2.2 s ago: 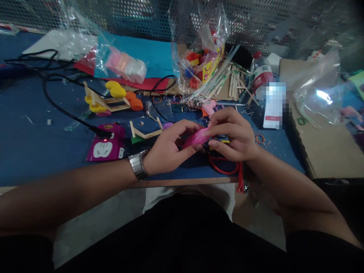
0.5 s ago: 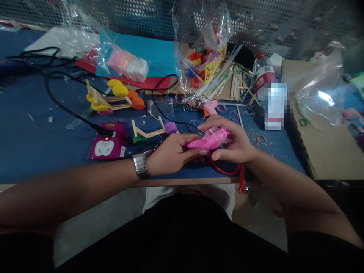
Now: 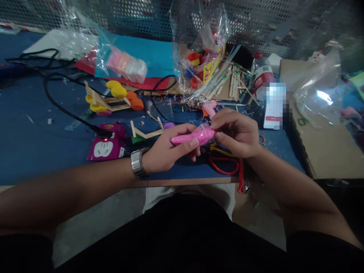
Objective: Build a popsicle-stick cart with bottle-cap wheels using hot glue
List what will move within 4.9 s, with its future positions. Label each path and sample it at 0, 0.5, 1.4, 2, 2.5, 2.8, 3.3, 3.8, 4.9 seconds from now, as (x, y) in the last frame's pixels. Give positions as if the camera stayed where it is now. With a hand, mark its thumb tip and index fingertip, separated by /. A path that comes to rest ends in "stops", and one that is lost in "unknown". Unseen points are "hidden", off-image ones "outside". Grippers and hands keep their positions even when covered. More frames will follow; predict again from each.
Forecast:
small plastic packet of pink clay: (195, 136) (188, 139) (185, 144) (180, 136) (178, 136) (183, 137) (185, 138) (183, 134) (196, 116)
lump of pink clay: hidden hidden hidden (217, 120) (213, 138) (213, 133) (211, 137) (240, 109) (215, 120)
left hand: (204, 141)/(199, 142) (209, 146)/(200, 141) (207, 152)/(208, 123) (197, 133)/(200, 115) (195, 133)/(197, 112) (199, 136)/(201, 116) (202, 138)/(203, 117) (195, 130)/(196, 119) (197, 140)/(192, 117)
right hand: (212, 138)/(208, 130) (205, 145)/(200, 134) (202, 149)/(197, 145) (222, 118)/(219, 112) (220, 162)/(197, 133) (202, 144)/(202, 136) (200, 152)/(195, 129) (239, 96)/(232, 90) (215, 122)/(211, 117)

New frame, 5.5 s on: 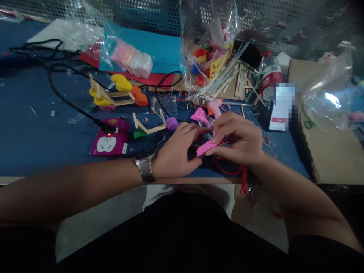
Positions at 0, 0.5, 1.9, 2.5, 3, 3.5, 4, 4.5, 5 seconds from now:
lump of pink clay: (207, 146) (197, 148) (186, 146) (185, 149) (187, 150) (190, 151) (189, 153) (190, 152) (214, 136)
left hand: (200, 154)/(211, 137) (202, 156)/(208, 150) (202, 148)/(204, 149) (198, 156)/(212, 149) (210, 169)/(211, 159) (215, 178)/(220, 157) (212, 180)/(225, 160) (213, 181)/(221, 164) (211, 197)/(221, 156)
right hand: (203, 156)/(213, 144) (193, 153)/(200, 150) (204, 151)/(184, 147) (203, 154)/(183, 149) (201, 154)/(181, 154) (202, 155)/(188, 152) (204, 159)/(184, 152) (201, 156)/(184, 155) (216, 144)/(200, 123)

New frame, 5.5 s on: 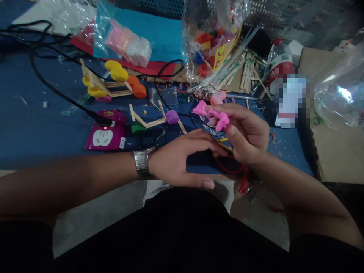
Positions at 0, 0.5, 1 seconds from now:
lump of pink clay: (220, 119) (215, 125) (209, 125)
left hand: (212, 199)/(229, 160) (216, 171)/(218, 149) (214, 135)/(219, 137)
right hand: (228, 132)/(208, 107) (213, 137)/(222, 95) (207, 144)/(205, 120)

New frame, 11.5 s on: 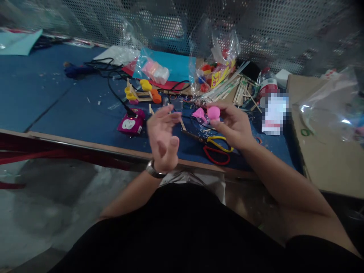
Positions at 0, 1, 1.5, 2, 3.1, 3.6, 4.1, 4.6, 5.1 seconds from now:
lump of pink clay: (214, 114) (196, 154) (208, 126) (206, 123) (203, 127) (205, 127) (209, 115) (207, 113) (203, 117)
popsicle-stick frame with green and purple wheels: (154, 113) (159, 117) (184, 143) (191, 138) (190, 138) (191, 139) (191, 136) (190, 136) (184, 131)
left hand: (173, 131)/(167, 108) (159, 122)/(141, 98) (179, 145)/(173, 119) (182, 141)/(182, 120) (182, 141)/(182, 122) (182, 141)/(182, 121) (182, 141)/(181, 122) (181, 141)/(179, 124) (176, 139)/(173, 132)
right hand: (207, 124)/(203, 108) (196, 160)/(191, 155) (205, 133)/(202, 127) (205, 132)/(200, 117) (204, 135)/(194, 123) (202, 137)/(196, 123) (207, 124)/(205, 105) (205, 123)/(201, 105) (200, 124)/(197, 109)

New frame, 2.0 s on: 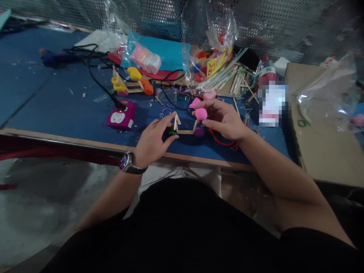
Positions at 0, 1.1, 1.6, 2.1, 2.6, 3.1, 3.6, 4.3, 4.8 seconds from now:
lump of pink clay: (201, 114) (198, 119) (200, 120) (204, 106) (202, 104) (197, 108) (194, 108) (188, 133) (188, 135)
popsicle-stick frame with green and purple wheels: (185, 132) (185, 132) (185, 132) (186, 130) (185, 130) (179, 125) (165, 118) (170, 121) (177, 126)
left hand: (177, 135)/(176, 113) (176, 135)/(176, 115) (177, 135)/(176, 114) (176, 135)/(175, 115) (176, 136)/(173, 118) (170, 134)/(166, 126) (163, 128)/(157, 122) (179, 130)/(172, 125) (180, 137)/(176, 130)
right hand: (200, 125)/(194, 109) (199, 128)/(188, 115) (196, 130)/(190, 115) (201, 116)/(199, 95) (199, 114)/(195, 96) (194, 116)/(191, 101) (188, 117)/(187, 101) (187, 144)/(180, 129) (188, 147)/(181, 133)

